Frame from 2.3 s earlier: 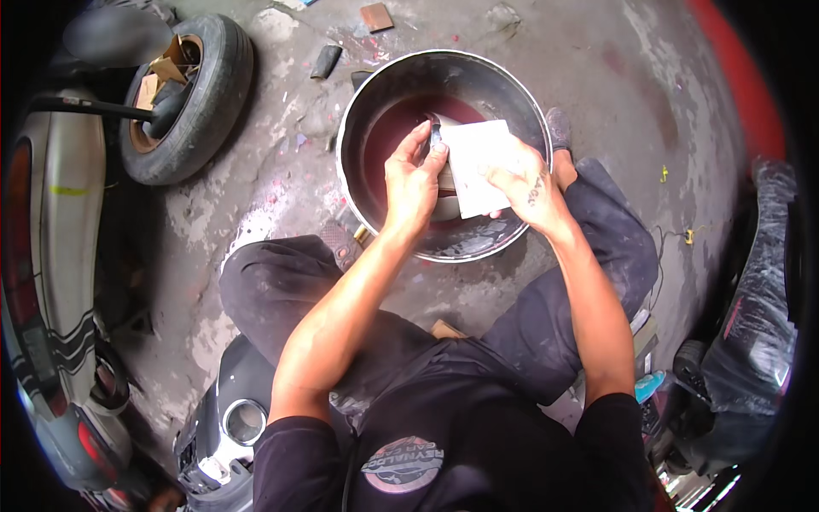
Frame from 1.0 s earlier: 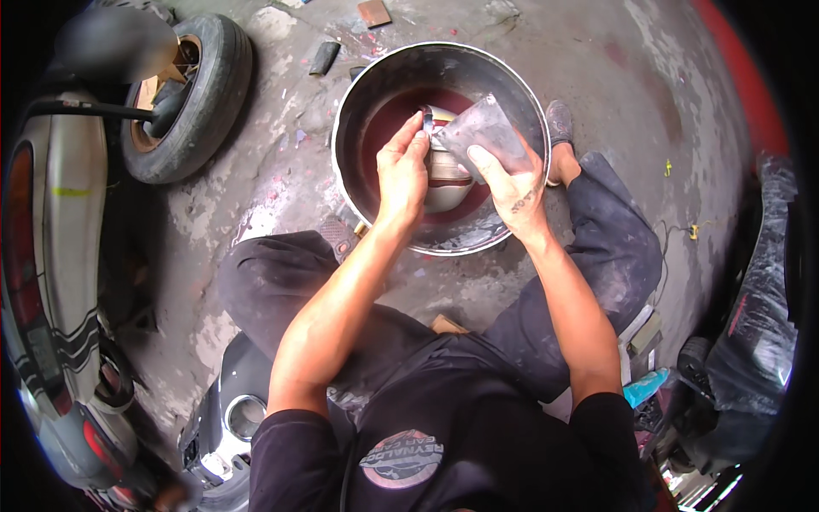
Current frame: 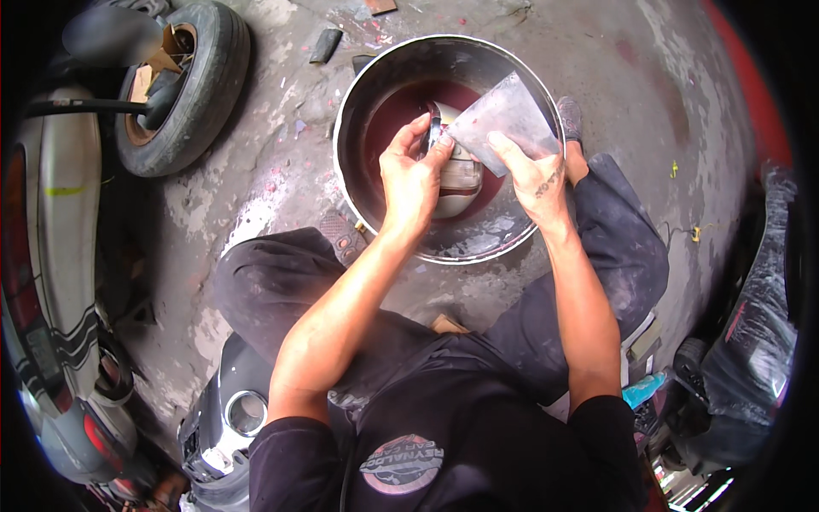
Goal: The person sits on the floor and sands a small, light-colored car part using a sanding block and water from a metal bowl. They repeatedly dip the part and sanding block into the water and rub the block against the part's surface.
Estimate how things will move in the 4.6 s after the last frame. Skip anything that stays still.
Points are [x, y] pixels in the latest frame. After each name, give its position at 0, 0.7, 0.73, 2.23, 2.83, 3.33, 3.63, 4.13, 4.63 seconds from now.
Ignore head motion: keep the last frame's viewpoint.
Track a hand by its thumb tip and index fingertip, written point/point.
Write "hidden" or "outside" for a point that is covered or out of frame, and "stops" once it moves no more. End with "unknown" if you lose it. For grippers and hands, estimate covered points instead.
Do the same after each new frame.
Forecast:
thin gray rectangular scraper sheet: [504, 124] [490, 119] [491, 119] [502, 114] [496, 117] [492, 117] [504, 112] [490, 152] [469, 177]
right hand: [496, 140]/[489, 128] [485, 136]/[472, 136] [485, 136]/[473, 136] [495, 130]/[483, 120] [491, 133]/[478, 117] [490, 130]/[474, 119] [501, 124]/[484, 111] [485, 173]/[474, 149] [479, 180]/[460, 150]

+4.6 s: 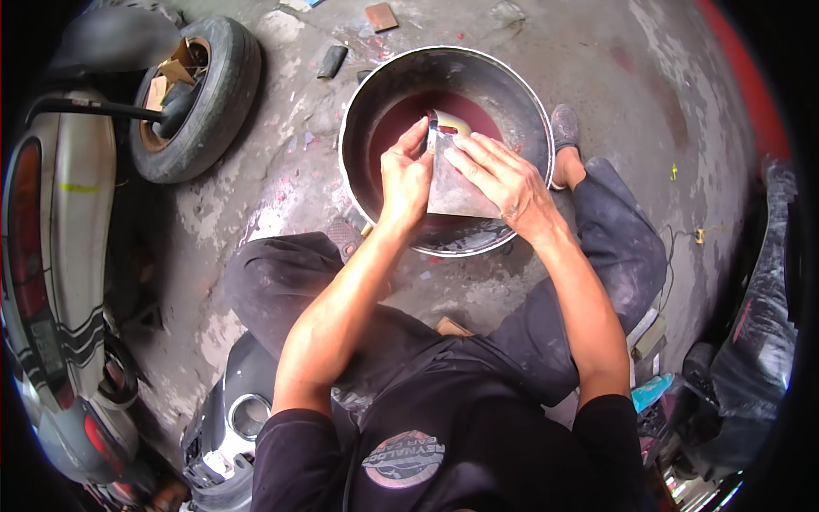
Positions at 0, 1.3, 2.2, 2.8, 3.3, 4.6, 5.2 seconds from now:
light-colored car mirror housing: [450, 154] [445, 149] [449, 161] [453, 158] [440, 174] [422, 174] [429, 174]
thin gray rectangular scraper sheet: [465, 177] [463, 167] [525, 141] [470, 110] [493, 107] [436, 118] [476, 124]
left hand: [439, 148]/[430, 123] [432, 132]/[421, 111] [441, 138]/[427, 122] [457, 139]/[455, 121] [419, 136]/[416, 123] [386, 141]/[387, 127] [413, 156]/[394, 123]
right hand: [475, 180]/[455, 152] [471, 165]/[454, 139] [505, 136]/[498, 118] [475, 123]/[476, 95] [487, 125]/[484, 131] [450, 120]/[447, 122] [463, 141]/[459, 125]

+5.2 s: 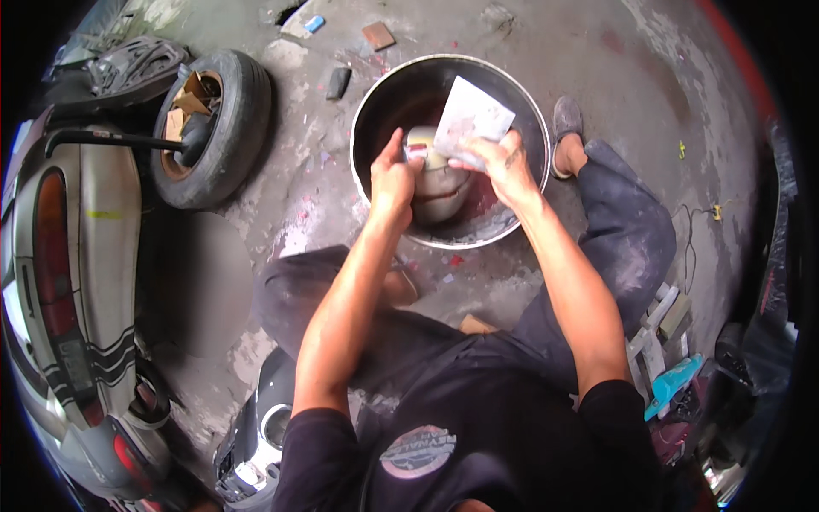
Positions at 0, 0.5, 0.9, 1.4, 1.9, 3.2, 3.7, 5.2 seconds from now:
light-colored car mirror housing: [436, 177] [432, 178] [433, 176] [434, 177] [436, 177] [437, 175] [437, 175] [460, 184]
thin gray rectangular scraper sheet: [472, 123] [464, 129] [464, 123] [467, 129] [451, 124] [459, 113] [460, 114] [412, 169]
left hand: [420, 161]/[399, 133] [416, 158]/[395, 132] [415, 160]/[394, 133] [416, 159]/[395, 132] [420, 159]/[400, 133] [420, 157]/[398, 132] [418, 156]/[397, 132] [450, 162]/[435, 140]
right hand: [462, 141]/[457, 126] [454, 139]/[448, 133] [455, 137]/[447, 125] [459, 143]/[451, 140] [447, 139]/[439, 136] [455, 129]/[445, 122] [453, 125]/[444, 117] [452, 162]/[445, 151]

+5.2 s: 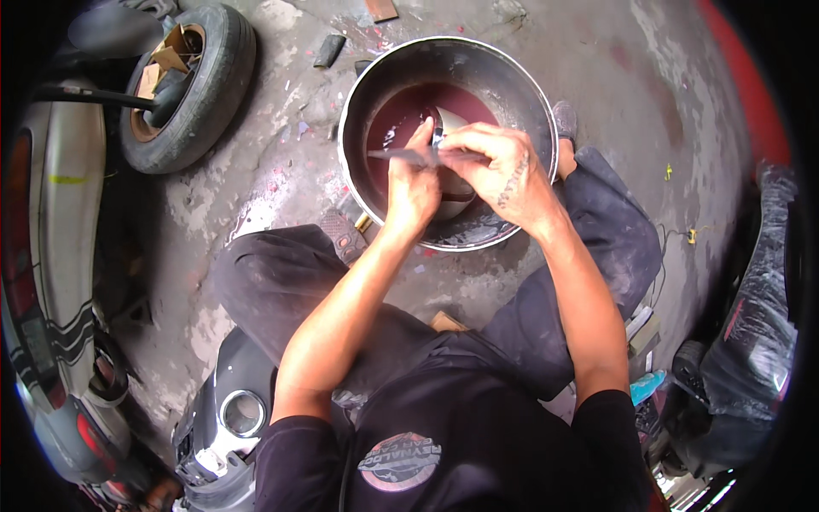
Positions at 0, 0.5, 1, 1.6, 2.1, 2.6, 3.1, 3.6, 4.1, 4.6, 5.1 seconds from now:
thin gray rectangular scraper sheet: [409, 156] [487, 99] [478, 96] [467, 99] [463, 102] [463, 105] [466, 95] [458, 102] [455, 101] [459, 101] [477, 94]
right hand: [456, 156]/[449, 142] [476, 129]/[469, 122] [471, 124]/[465, 122] [464, 126]/[460, 123] [464, 126]/[461, 122] [464, 130]/[462, 125] [465, 123]/[463, 118] [462, 125]/[460, 118] [460, 126]/[457, 120] [462, 127]/[459, 125] [470, 123]/[463, 119]

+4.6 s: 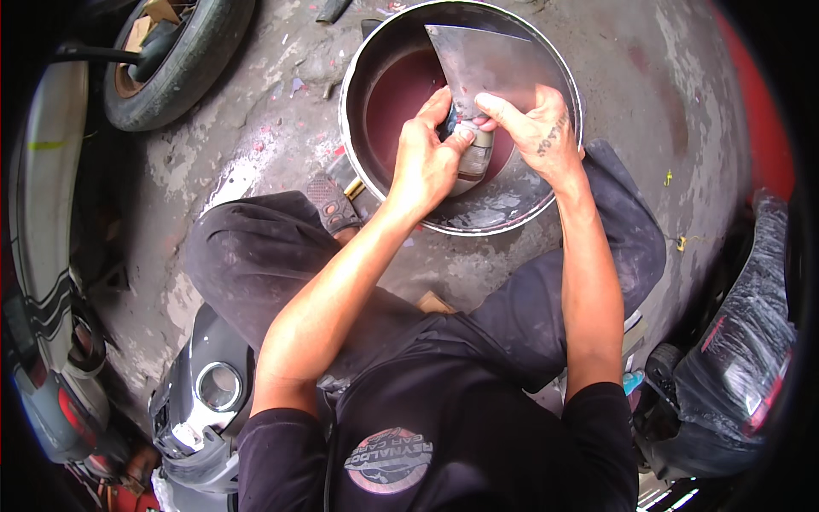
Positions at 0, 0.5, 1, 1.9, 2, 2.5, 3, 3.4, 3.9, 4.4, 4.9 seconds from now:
thin gray rectangular scraper sheet: [482, 72] [503, 68] [491, 71] [483, 70] [480, 69] [474, 98] [493, 91] [485, 93] [476, 92] [488, 93] [487, 92]
left hand: [470, 134]/[461, 91] [463, 131]/[450, 90] [467, 132]/[451, 89] [476, 133]/[457, 93] [477, 132]/[461, 90] [461, 120]/[450, 88] [467, 127]/[462, 92] stops
right hand: [483, 100]/[478, 98] [493, 98]/[483, 93] [488, 97]/[483, 92] [482, 94]/[483, 94] [479, 94]/[482, 90] [493, 120]/[494, 104] [495, 123]/[491, 111] [488, 126]/[484, 118] [478, 130]/[478, 122] [488, 126]/[482, 114] [489, 125]/[483, 116]

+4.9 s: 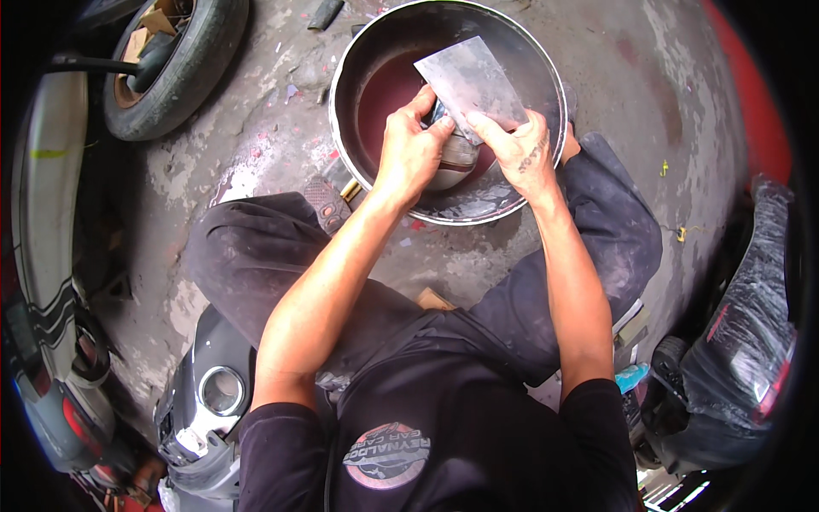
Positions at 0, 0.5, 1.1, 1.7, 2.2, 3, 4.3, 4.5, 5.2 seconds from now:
thin gray rectangular scraper sheet: [472, 87] [470, 86] [465, 90] [469, 88] [471, 83] [482, 84] [477, 59] [474, 60] [467, 61]
right hand: [475, 118]/[470, 111] [469, 120]/[468, 114] [467, 122]/[467, 117] [474, 119]/[472, 113] [478, 114]/[472, 111] [480, 112]/[474, 109] [477, 92]/[474, 87] stops

